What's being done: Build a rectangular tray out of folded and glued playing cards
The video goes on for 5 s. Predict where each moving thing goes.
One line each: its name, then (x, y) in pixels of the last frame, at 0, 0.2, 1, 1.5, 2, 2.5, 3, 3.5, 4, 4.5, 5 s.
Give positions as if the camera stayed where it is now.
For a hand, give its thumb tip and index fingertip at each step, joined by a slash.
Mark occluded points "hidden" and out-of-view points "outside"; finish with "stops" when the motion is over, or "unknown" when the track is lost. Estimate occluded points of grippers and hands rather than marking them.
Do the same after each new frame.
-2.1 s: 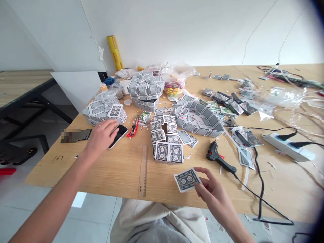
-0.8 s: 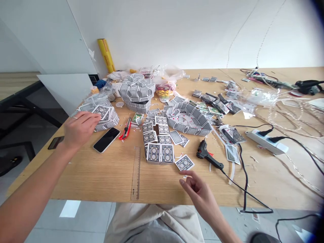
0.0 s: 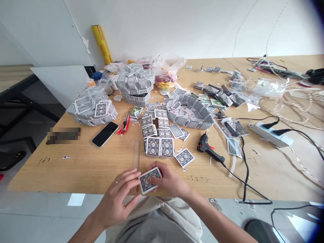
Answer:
nine of clubs playing card: (150, 180) (153, 174) (148, 174) (148, 175) (148, 175) (148, 174) (148, 175) (149, 175) (148, 174) (149, 174) (143, 174)
left hand: (136, 192)/(142, 182) (138, 192)/(140, 172) (144, 191)/(145, 177) (144, 192)/(144, 178) (144, 192)/(144, 178) (144, 192)/(144, 177) (144, 191)/(144, 177) (145, 192)/(145, 178) (143, 193)/(145, 179) (141, 190)/(145, 180) (140, 190)/(147, 179)
right hand: (146, 180)/(148, 173) (153, 174)/(151, 167) (150, 174)/(148, 169) (149, 174)/(148, 169) (150, 174)/(148, 169) (149, 174)/(148, 169) (149, 174)/(148, 169) (149, 173)/(148, 169) (149, 174)/(148, 168) (147, 170)/(150, 161) (141, 175)/(142, 169)

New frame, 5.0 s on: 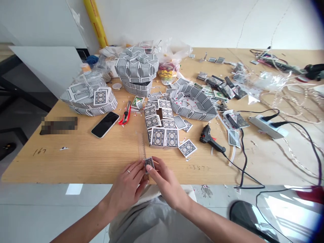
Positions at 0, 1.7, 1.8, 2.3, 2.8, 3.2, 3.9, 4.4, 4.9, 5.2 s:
nine of clubs playing card: (149, 163) (151, 165) (151, 165) (149, 166) (152, 165) (163, 172) (167, 95) (169, 103) (172, 93) (174, 75)
left hand: (145, 179)/(152, 169) (146, 179)/(148, 170) (146, 179)/(148, 171) (146, 179)/(149, 169) (147, 180)/(148, 169) (147, 180)/(150, 165) (168, 80)/(163, 85) (163, 89)/(163, 93) (171, 91)/(169, 84) (169, 86)/(166, 81)

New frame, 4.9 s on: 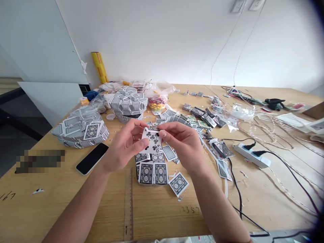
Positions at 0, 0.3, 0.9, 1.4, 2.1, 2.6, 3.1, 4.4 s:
nine of clubs playing card: (152, 140) (154, 124) (146, 124) (145, 130) (146, 130) (144, 129) (145, 130) (144, 133)
left hand: (150, 140)/(150, 131) (149, 133)/(149, 126) (137, 126)/(138, 125) (137, 128)/(138, 127) (138, 131)/(140, 129) (138, 134)/(140, 134) (139, 135)/(145, 132) (136, 137)/(144, 133)
right hand: (159, 132)/(158, 129) (164, 126)/(166, 117) (160, 128)/(159, 120) (154, 134)/(151, 131) (155, 133)/(151, 132) (151, 129)/(146, 128) (153, 130)/(146, 129) (156, 135)/(145, 132)

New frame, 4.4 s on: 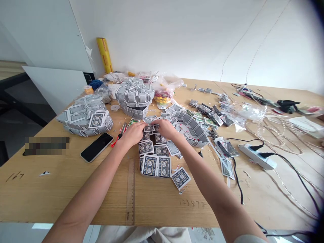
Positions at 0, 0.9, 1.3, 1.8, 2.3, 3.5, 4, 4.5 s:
eight of clubs playing card: (181, 178) (179, 180) (182, 177) (157, 140) (155, 139) (159, 122) (159, 126) (159, 127)
left hand: (140, 129)/(148, 125) (141, 124)/(148, 121) (165, 144)/(168, 141) (153, 130)/(157, 124) (155, 127)/(157, 130) (152, 121)/(153, 122) (152, 123)/(155, 124) (153, 124)/(155, 124)
right hand: (161, 129)/(150, 125) (173, 187)/(172, 175) (189, 174)/(185, 170) (160, 130)/(160, 125) (163, 128)/(164, 121) (170, 126)/(164, 124) (169, 128)/(164, 129) (167, 129)/(163, 129)

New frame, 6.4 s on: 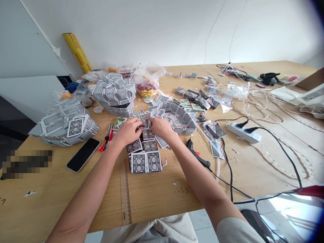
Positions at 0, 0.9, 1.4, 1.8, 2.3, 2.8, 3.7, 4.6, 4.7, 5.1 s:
eight of clubs playing card: (146, 124) (142, 123) (139, 125) (138, 124) (138, 122) (134, 123) stops
left hand: (141, 127)/(145, 127) (137, 122)/(139, 120) (135, 124)/(138, 120) (133, 125)/(138, 120) (132, 123)/(137, 118) (123, 123)/(124, 126) (130, 146)/(134, 134) (130, 145)/(136, 138) stops
right hand: (154, 125)/(146, 121) (148, 124)/(140, 121) (147, 126)/(140, 122) (146, 126)/(139, 122) (144, 123)/(140, 120) (145, 119)/(142, 121) (148, 131)/(139, 134) (145, 133)/(137, 134) (145, 134)/(137, 135) (144, 136)/(137, 136)

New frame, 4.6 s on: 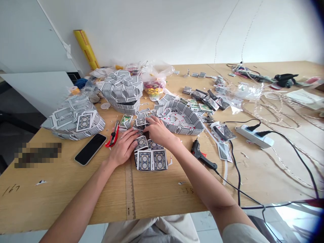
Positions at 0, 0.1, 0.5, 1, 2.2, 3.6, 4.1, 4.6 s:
left hand: (136, 142)/(142, 135) (136, 142)/(142, 136) (136, 141)/(142, 136) (134, 140)/(139, 133) (139, 148)/(146, 143) (131, 137)/(132, 132) (133, 137)/(133, 134) (133, 137)/(134, 135)
right hand: (151, 131)/(143, 132) (151, 132)/(143, 132) (150, 134)/(143, 134) (156, 126)/(145, 127) (162, 136)/(158, 137) (162, 134)/(159, 133) (161, 134)/(158, 137) (159, 135)/(156, 137)

